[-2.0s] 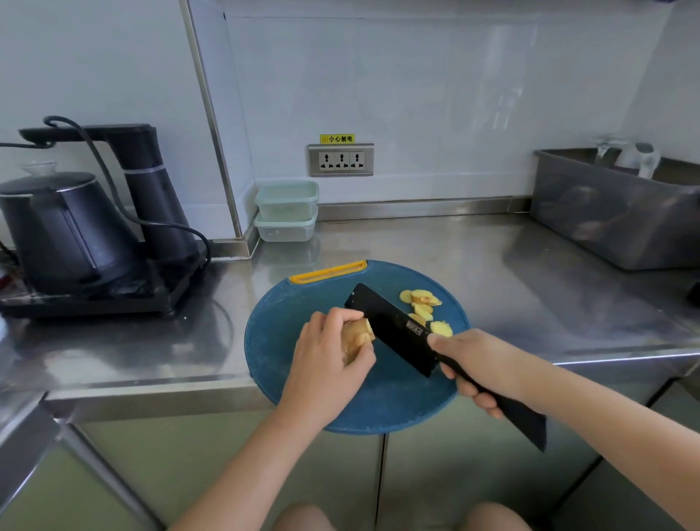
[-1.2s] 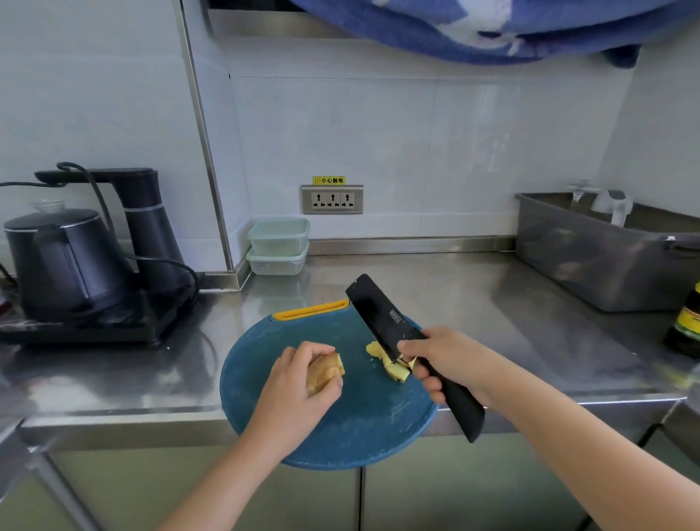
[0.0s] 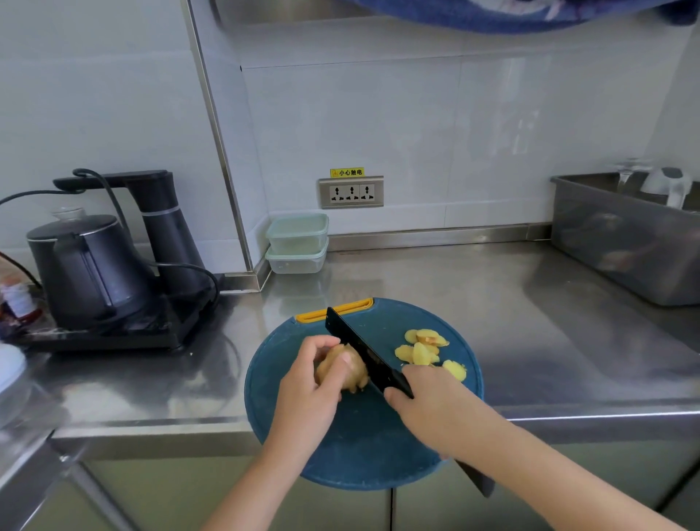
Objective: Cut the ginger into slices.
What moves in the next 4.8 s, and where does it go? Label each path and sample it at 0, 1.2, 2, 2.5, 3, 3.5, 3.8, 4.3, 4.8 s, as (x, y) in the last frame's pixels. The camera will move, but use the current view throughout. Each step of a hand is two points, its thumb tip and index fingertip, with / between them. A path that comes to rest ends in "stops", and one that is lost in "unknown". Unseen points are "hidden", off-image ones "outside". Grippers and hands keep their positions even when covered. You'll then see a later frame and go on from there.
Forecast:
black kitchen knife: (385, 376) (411, 356) (370, 380) (372, 385) (370, 378) (365, 377) (361, 371) (362, 367) (367, 372)
ginger root piece: (343, 368) (348, 380) (345, 392) (343, 392) (344, 389) stops
left hand: (345, 352)/(345, 342) (366, 394)/(350, 361) (370, 406)/(346, 381) (370, 402)/(352, 359) (369, 402)/(354, 372) (365, 404)/(349, 372) (364, 403)/(345, 379) (367, 397)/(340, 379) (366, 405)/(340, 382)
right hand: (384, 383)/(400, 395) (415, 363)/(411, 362) (375, 393)/(398, 400) (388, 408)/(401, 411) (375, 387)/(403, 410) (379, 402)/(402, 423) (367, 383)/(399, 412) (369, 371)/(407, 408) (370, 375)/(403, 417)

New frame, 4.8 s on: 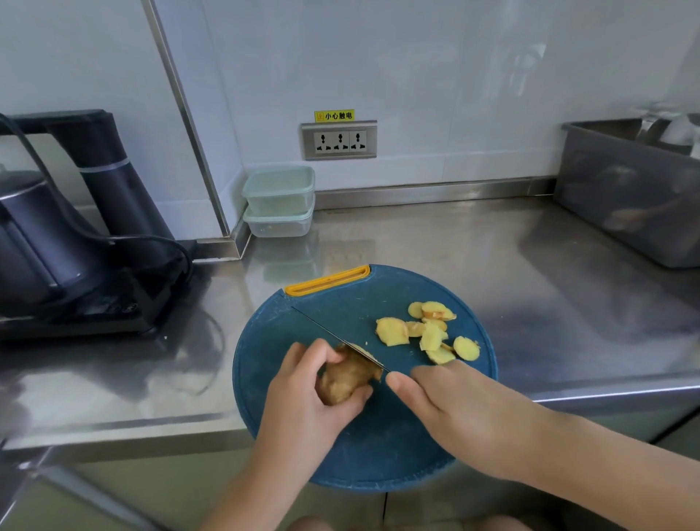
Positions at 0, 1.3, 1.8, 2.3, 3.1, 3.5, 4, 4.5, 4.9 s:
black kitchen knife: (377, 363) (426, 308) (437, 300) (380, 359) (394, 383) (398, 382) (391, 373) (385, 374) (368, 356)
left hand: (375, 396)/(345, 372) (378, 391)/(348, 359) (376, 389)/(348, 362) (381, 395)/(350, 366) (379, 392)/(356, 350) (379, 390)/(356, 348) (381, 396)/(350, 366) (379, 395)/(352, 358) (378, 396)/(348, 373)
right hand: (383, 369)/(419, 412) (418, 324)/(424, 327) (429, 304)/(446, 328) (402, 378)/(416, 382) (457, 454)/(427, 409) (455, 446)/(432, 409) (409, 386)/(429, 410) (400, 390)/(419, 410) (373, 362)/(399, 387)

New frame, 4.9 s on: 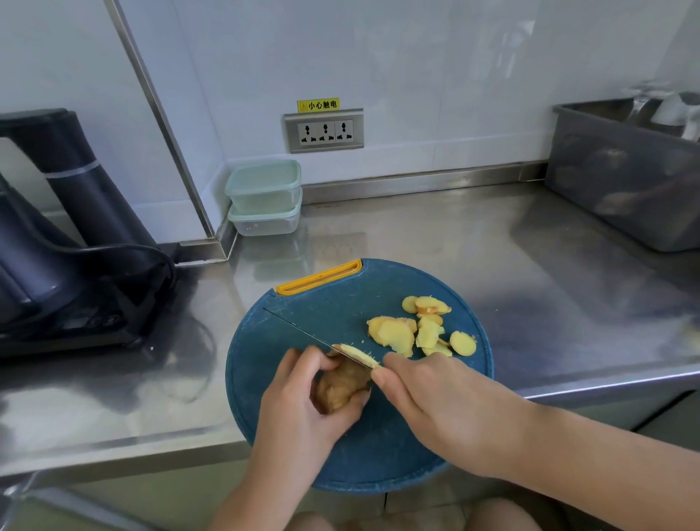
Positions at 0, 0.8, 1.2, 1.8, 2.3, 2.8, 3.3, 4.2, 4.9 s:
black kitchen knife: (361, 363) (354, 359) (382, 380) (355, 364) (391, 381) (356, 356) (423, 340) (396, 399) (397, 401)
left hand: (373, 401)/(342, 379) (375, 404)/(342, 377) (376, 405)/(340, 378) (374, 400)/(340, 374) (374, 400)/(342, 375) (375, 403)/(342, 378) (375, 398)/(344, 373) (372, 392)/(348, 362) (367, 390)/(353, 364)
right hand: (366, 370)/(394, 393) (361, 361)/(389, 387) (392, 391)/(414, 411) (359, 364)/(388, 389) (401, 389)/(427, 417) (355, 343)/(387, 378) (409, 308)/(434, 363) (422, 431)/(449, 439) (419, 434)/(447, 440)

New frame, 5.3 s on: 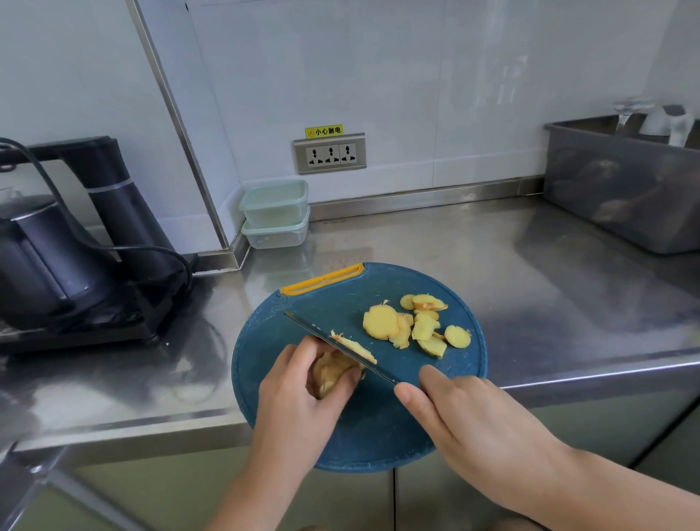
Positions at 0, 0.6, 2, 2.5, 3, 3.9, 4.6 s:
black kitchen knife: (381, 373) (378, 372) (399, 337) (424, 307) (426, 305) (387, 345) (411, 329)
ginger root piece: (334, 369) (336, 370) (338, 364) (338, 360) (342, 353) (346, 352) (351, 349)
left hand: (361, 374)/(345, 354) (358, 374)/(346, 359) (354, 375)/(331, 364) (358, 372)/(333, 358) (353, 361)/(337, 354) (352, 366)/(354, 337) (354, 363)/(354, 336)
right hand: (400, 399)/(429, 414) (392, 379)/(423, 413) (388, 307)/(424, 354) (394, 312)/(449, 341) (433, 323)/(421, 318) (381, 335)/(413, 359) (404, 305)/(431, 332)

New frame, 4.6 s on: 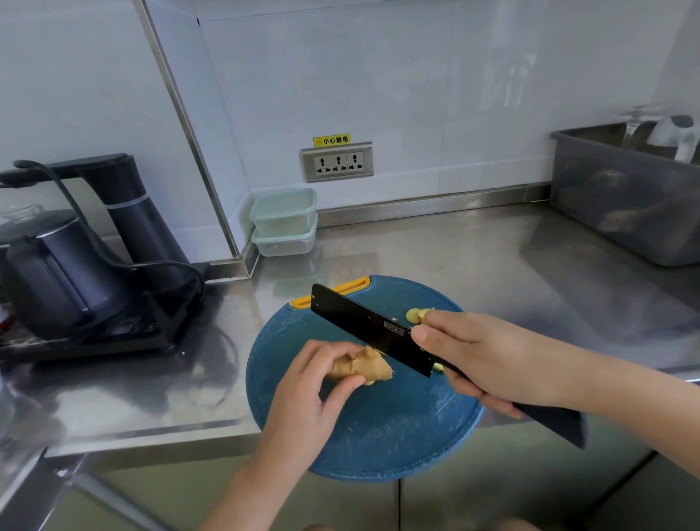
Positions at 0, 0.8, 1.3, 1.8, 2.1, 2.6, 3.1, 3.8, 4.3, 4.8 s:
black kitchen knife: (419, 350) (426, 353) (423, 345) (424, 350) (422, 349) (419, 348) (417, 352) (407, 353) (396, 345) (408, 357)
left hand: (363, 378)/(364, 353) (366, 376)/(373, 347) (362, 373)/(367, 342) (357, 372)/(367, 341) (353, 373)/(364, 339) (354, 372)/(362, 342) (353, 372)/(364, 344) (353, 371)/(360, 343) (352, 374)/(356, 343) (348, 378)/(355, 342)
right hand: (412, 327)/(438, 352) (418, 332)/(430, 359) (419, 325)/(435, 351) (419, 330)/(429, 354) (419, 327)/(432, 356) (415, 323)/(432, 356) (413, 332)/(428, 365) (402, 332)/(422, 367) (385, 322)/(413, 349) (402, 339)/(429, 370)

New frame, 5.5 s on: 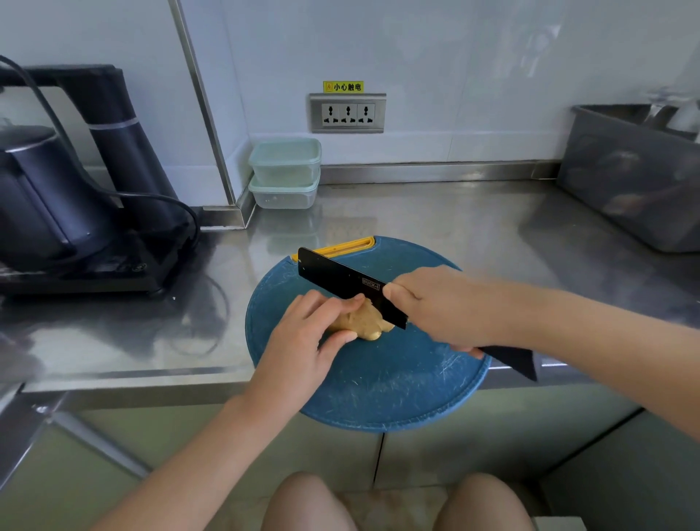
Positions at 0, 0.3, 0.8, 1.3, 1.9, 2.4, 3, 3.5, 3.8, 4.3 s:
black kitchen knife: (396, 303) (422, 324) (398, 302) (417, 317) (405, 308) (398, 360) (393, 331) (441, 300) (434, 316) (388, 347)
ginger root piece: (360, 321) (361, 322) (362, 318) (360, 318) (358, 312) (352, 344) (357, 333) (353, 311) (352, 315) (347, 344)
left hand: (355, 329)/(362, 296) (354, 333)/(365, 296) (356, 327)/(365, 292) (357, 330)/(367, 291) (359, 329)/(356, 289) (361, 364)/(341, 330) (370, 354)/(349, 330) (357, 331)/(332, 313) (360, 333)/(348, 304) (363, 362)/(339, 343)
right hand: (390, 283)/(408, 312) (414, 305)/(431, 338) (395, 276)/(420, 304) (415, 295)/(430, 332) (398, 288)/(418, 321) (407, 351)/(442, 389) (414, 353)/(420, 367) (460, 303)/(479, 354) (436, 302)/(467, 353) (413, 353)/(433, 372)

